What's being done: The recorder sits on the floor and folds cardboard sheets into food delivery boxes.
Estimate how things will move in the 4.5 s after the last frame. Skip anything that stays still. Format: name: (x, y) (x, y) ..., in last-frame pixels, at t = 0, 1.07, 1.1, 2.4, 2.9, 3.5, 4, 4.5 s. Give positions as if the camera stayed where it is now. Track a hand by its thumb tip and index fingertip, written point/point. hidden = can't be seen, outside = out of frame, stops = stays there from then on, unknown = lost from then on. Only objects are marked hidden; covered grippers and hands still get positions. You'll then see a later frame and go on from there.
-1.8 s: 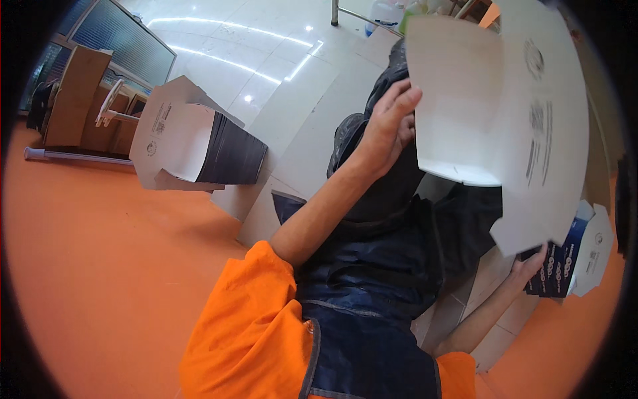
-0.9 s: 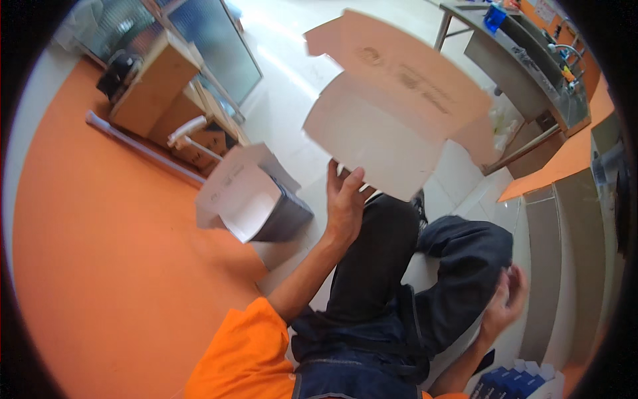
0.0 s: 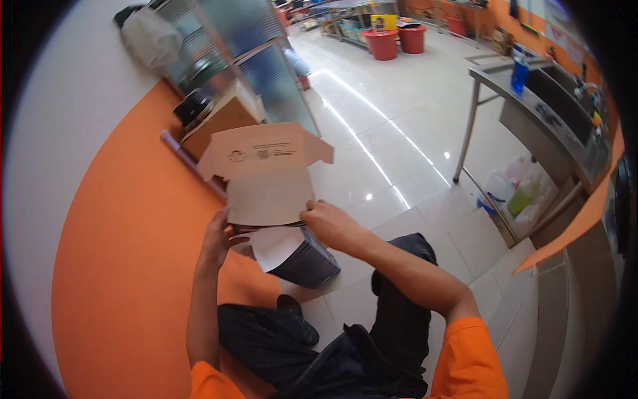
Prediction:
navy and white cardboard food box: (267, 182) (272, 229) (273, 229) (286, 232) (287, 234) (287, 235) (294, 234) (296, 232)
left hand: (225, 208)/(233, 205) (257, 255)/(253, 251) (259, 255)/(254, 251) (292, 291)/(292, 274) (307, 295)/(302, 276) (298, 285)/(299, 280) (299, 285)/(300, 278) (293, 281)/(290, 267)
right hand: (314, 223)/(309, 223) (308, 246)/(311, 240) (310, 244)/(313, 239) (297, 266)/(300, 261) (301, 269)/(299, 265) (304, 268)/(301, 264) (286, 269)/(288, 266) (282, 266)/(285, 265)

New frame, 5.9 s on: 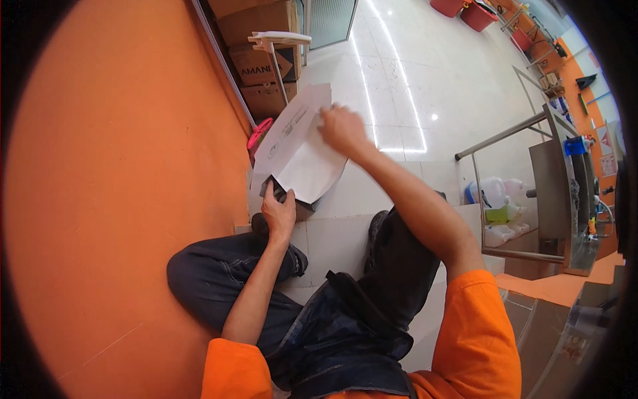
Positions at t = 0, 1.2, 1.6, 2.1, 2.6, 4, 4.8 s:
navy and white cardboard food box: (302, 155) (298, 148) (299, 147) (305, 150) (302, 152) (303, 156) (317, 144)
left hand: (291, 189)/(272, 181) (266, 172)/(263, 161) (264, 170)/(261, 157) (267, 167)/(264, 154) (264, 166)/(264, 157) (269, 162)/(265, 157) (285, 153)/(277, 151)
right hand: (323, 132)/(328, 125) (329, 123)/(326, 125) (337, 152)/(332, 146) (350, 168)/(351, 168) (336, 143)/(337, 143) (340, 154)/(341, 148) (381, 168)/(388, 153)

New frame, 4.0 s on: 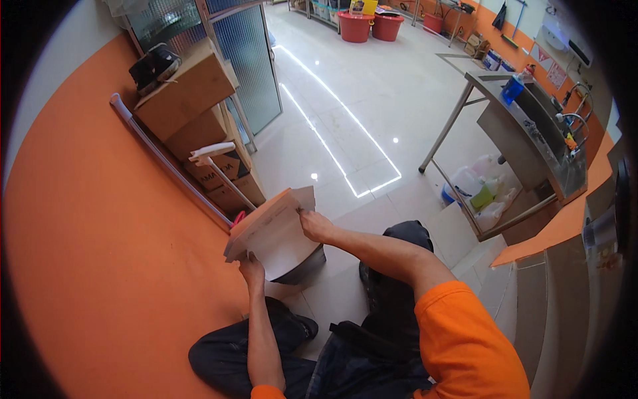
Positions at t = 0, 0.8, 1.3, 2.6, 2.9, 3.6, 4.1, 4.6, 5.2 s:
navy and white cardboard food box: (276, 237) (277, 226) (270, 214) hidden hidden hidden hidden hidden (261, 234)
navy and white cardboard food box: hidden hidden hidden (247, 239) (259, 230) (260, 234) (261, 231) (258, 229) (272, 229)
left hand: (250, 252)/(246, 249) (259, 240)/(253, 241) (287, 240)/(277, 231) (252, 262)/(248, 259) (251, 262)/(249, 258) (258, 259)/(249, 258) (264, 261)/(254, 256) (273, 261)/(256, 251) (279, 265)/(266, 257)
right hand: (305, 224)/(304, 218) (324, 228)/(327, 213) unknown

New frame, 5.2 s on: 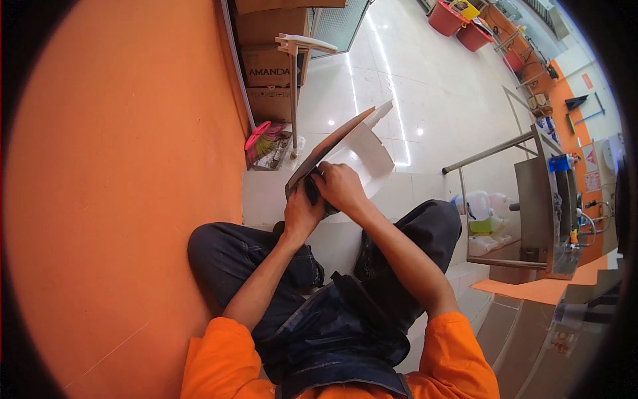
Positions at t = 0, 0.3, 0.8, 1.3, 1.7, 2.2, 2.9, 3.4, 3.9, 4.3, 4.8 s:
navy and white cardboard food box: (317, 155) (324, 154) (328, 150) (326, 152) (324, 160) (326, 156) (312, 152) (308, 154) (300, 147) hidden hidden
navy and white cardboard food box: (354, 158) (357, 164) (360, 162) (360, 163) (358, 164) (350, 170) (336, 171) (338, 170) (331, 166) (333, 148) (325, 149)
left hand: (323, 195)/(310, 180) (293, 184)/(283, 184) (303, 174)/(300, 170) (307, 180)/(304, 175) (309, 184)/(305, 180) (304, 185)/(301, 179) (296, 185)/(293, 180) (295, 185)/(292, 181) (285, 182)/(282, 180) (264, 170)/(249, 165) (288, 173)/(280, 169)
right hand: (318, 175)/(325, 173) (317, 179)/(323, 179) (320, 181)/(325, 183) (324, 185)/(329, 188) (325, 189)/(329, 190) (369, 138)/(370, 136) (356, 146)/(363, 139) (364, 141)/(362, 135) (375, 155)/(374, 152) (366, 168)/(361, 162) (360, 174)/(354, 167)

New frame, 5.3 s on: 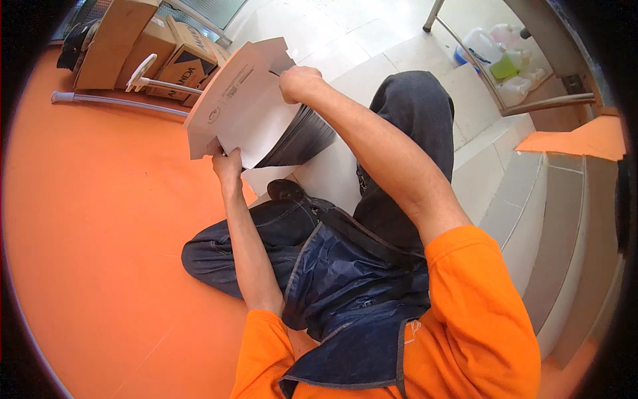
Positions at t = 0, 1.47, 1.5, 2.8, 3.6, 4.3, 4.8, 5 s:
left hand: (235, 146)/(228, 141) (229, 131)/(221, 133) (229, 131)/(221, 133) (234, 135)/(232, 142) (229, 142)/(228, 144) (238, 147)/(233, 142) (234, 152)/(236, 146) (232, 151)/(235, 146)
right hand: (295, 98)/(295, 92) (282, 79)/(284, 81) (283, 79)/(284, 81) (281, 78)/(282, 81) (280, 83)/(285, 81) (563, 283)/(567, 286) (503, 360)/(505, 371) (506, 359)/(509, 367)

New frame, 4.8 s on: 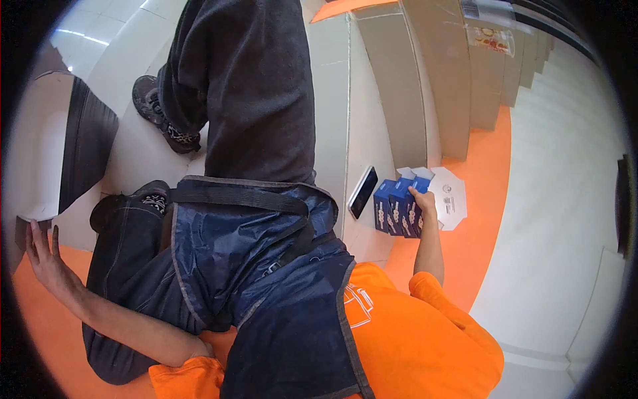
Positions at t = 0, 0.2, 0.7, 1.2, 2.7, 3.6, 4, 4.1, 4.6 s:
navy and white cardboard food box: (437, 201) (434, 197) (434, 195) (455, 189) (330, 40) hidden hidden hidden hidden
navy and white cardboard food box: (414, 207) (414, 207) (411, 202) (432, 198) (267, 59) (298, 38) stops
left hand: (35, 228)/(34, 220) (33, 228)/(34, 220) (34, 226)/(33, 223) (35, 228)/(33, 224) (42, 226)/(43, 222) (47, 214)/(35, 220) (63, 212)/(48, 206) (65, 214)/(50, 207) (68, 209)/(50, 204)
right hand: (411, 189)/(420, 195) (412, 187)/(420, 191) (416, 191)/(416, 193) (436, 186)/(441, 186) (289, 50)/(294, 48) unknown

